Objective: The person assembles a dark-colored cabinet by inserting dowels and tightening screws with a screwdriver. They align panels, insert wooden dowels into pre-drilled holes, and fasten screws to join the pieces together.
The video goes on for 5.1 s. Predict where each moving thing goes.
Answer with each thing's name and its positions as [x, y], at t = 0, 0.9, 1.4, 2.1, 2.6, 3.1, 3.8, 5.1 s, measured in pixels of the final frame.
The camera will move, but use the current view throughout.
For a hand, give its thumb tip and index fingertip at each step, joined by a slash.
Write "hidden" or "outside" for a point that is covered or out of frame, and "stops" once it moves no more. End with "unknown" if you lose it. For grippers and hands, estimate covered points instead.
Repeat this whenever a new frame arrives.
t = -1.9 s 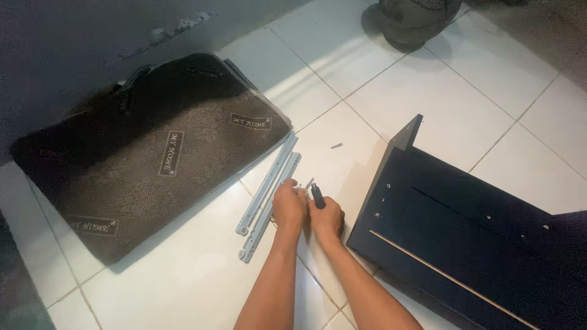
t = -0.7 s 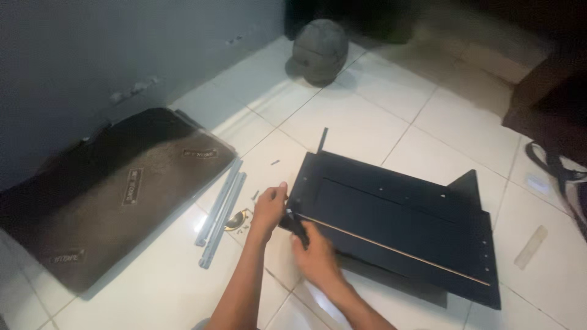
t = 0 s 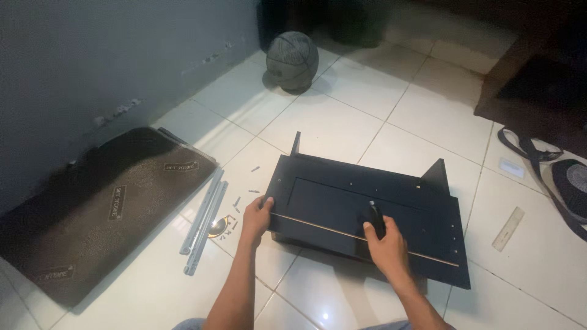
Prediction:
black-handled screwdriver: [377, 219] [356, 222] [353, 223] [447, 226] [465, 239] [558, 282] outside [551, 326]
flat dark panel with a groove: [367, 217] [369, 219] [368, 219] [356, 216] [357, 221] [417, 225] [536, 255] [495, 310]
left hand: [269, 197]/[269, 196] [268, 202]/[268, 199] [272, 197]/[269, 205] [280, 198]/[264, 206] [271, 195]/[263, 206] [337, 180]/[316, 180] [524, 251]/[499, 234] [464, 280]/[446, 270]
right hand: [367, 223]/[380, 216] [348, 230]/[359, 223] [347, 232]/[360, 222] [436, 226]/[457, 227] [453, 238]/[456, 257] [543, 272]/[529, 285] outside [531, 314]/outside

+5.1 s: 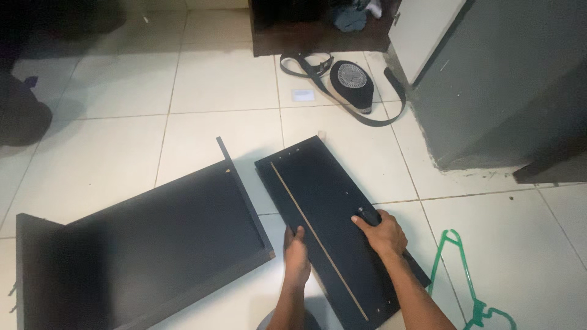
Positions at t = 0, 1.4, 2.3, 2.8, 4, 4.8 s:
black-handled screwdriver: [369, 217] [365, 219] [285, 198] [261, 205] [237, 237] [179, 250]
dark U-shaped drawer frame: [142, 252] [142, 252] [159, 255] [177, 236] [163, 236] [145, 236]
left hand: [301, 229]/[291, 224] [316, 236]/[287, 231] [255, 208]/[251, 202] [116, 301]/[100, 300] [246, 307]/[218, 280] [145, 323]/outside
right hand: [353, 220]/[376, 217] [349, 222]/[374, 216] [274, 203]/[287, 202] [253, 213]/[267, 211] [236, 249]/[239, 227] [146, 268]/[167, 217]

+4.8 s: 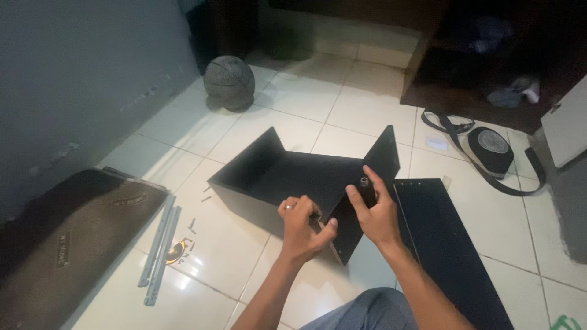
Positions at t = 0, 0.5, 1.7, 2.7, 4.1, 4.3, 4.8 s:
black-handled screwdriver: [367, 192] [414, 161] [262, 89] [231, 91] [203, 79] stops
dark U-shaped drawer frame: [307, 188] [318, 186] [322, 144] [322, 141] stops
left hand: [334, 223]/[316, 219] [262, 164]/[260, 182] [209, 125]/[234, 125] [208, 124]/[232, 123] [210, 124]/[229, 123] stops
right hand: [349, 191]/[364, 170] [394, 150]/[371, 165] [247, 90]/[248, 68] [210, 106]/[219, 84] [191, 91]/[200, 27] [196, 91]/[206, 26] [205, 96]/[205, 31]

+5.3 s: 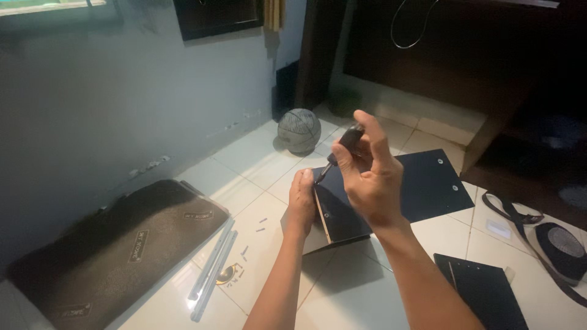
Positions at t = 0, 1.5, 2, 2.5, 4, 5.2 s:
right hand: [333, 151]/[355, 116] [334, 147]/[356, 110] [334, 142]/[351, 108] [326, 153]/[349, 118] [341, 138]/[351, 107] [342, 143]/[366, 100]

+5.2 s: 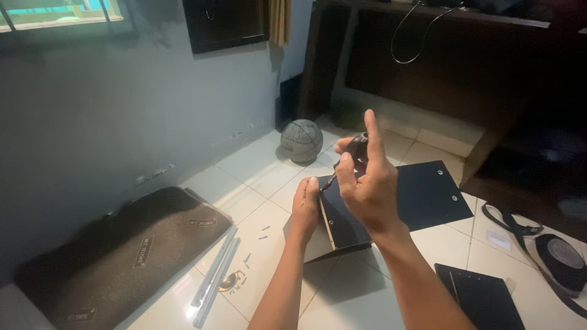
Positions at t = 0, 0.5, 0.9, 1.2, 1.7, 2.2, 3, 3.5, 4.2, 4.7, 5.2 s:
black-handled screwdriver: [350, 154] [347, 153] [348, 153] [354, 155] [347, 151] [346, 144] [338, 146] [338, 145] [339, 145] [338, 141] [371, 144]
dark U-shaped drawer frame: [385, 211] [385, 211] [386, 211] [386, 212] [385, 210] [383, 210] [378, 209] [378, 210] [378, 210] [378, 209] [369, 211]
left hand: [312, 181]/[322, 185] [312, 180]/[322, 184] [312, 180]/[322, 185] [312, 181]/[322, 184] [313, 179]/[315, 171] [313, 180]/[321, 176] [319, 192]/[319, 177] [319, 186]/[318, 176] [319, 186]/[317, 175] [320, 184]/[317, 176] [320, 186]/[314, 169]
right hand: [345, 153]/[367, 113] [338, 152]/[358, 121] [335, 155]/[357, 121] [347, 152]/[374, 119] [339, 148]/[365, 118] [337, 144]/[359, 115] [339, 147]/[353, 112] [333, 147]/[343, 112] [325, 147]/[351, 113] [333, 146]/[349, 113] [375, 138]/[401, 111]

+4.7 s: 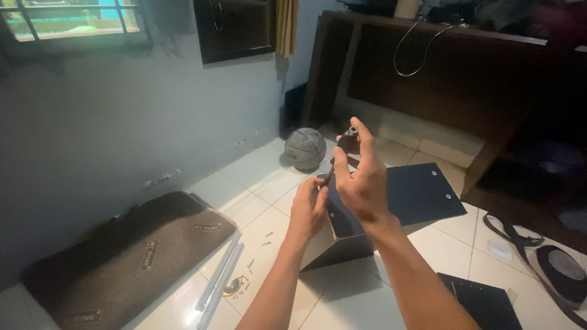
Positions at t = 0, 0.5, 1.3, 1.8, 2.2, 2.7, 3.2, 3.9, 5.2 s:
black-handled screwdriver: [343, 148] [374, 152] [370, 186] [367, 186] [365, 187] [365, 187] [364, 185] [361, 186] [359, 187]
left hand: [325, 190]/[322, 183] [325, 192]/[319, 176] [314, 195]/[317, 183] [316, 188]/[313, 184] [323, 186]/[312, 184] [317, 187]/[310, 186] stops
right hand: [339, 153]/[354, 122] [378, 146]/[403, 121] [382, 169]/[398, 160] [377, 169]/[393, 158] [376, 169]/[391, 158] [375, 169]/[391, 158] [372, 169]/[390, 157] [371, 169]/[387, 158] [367, 170]/[383, 157]

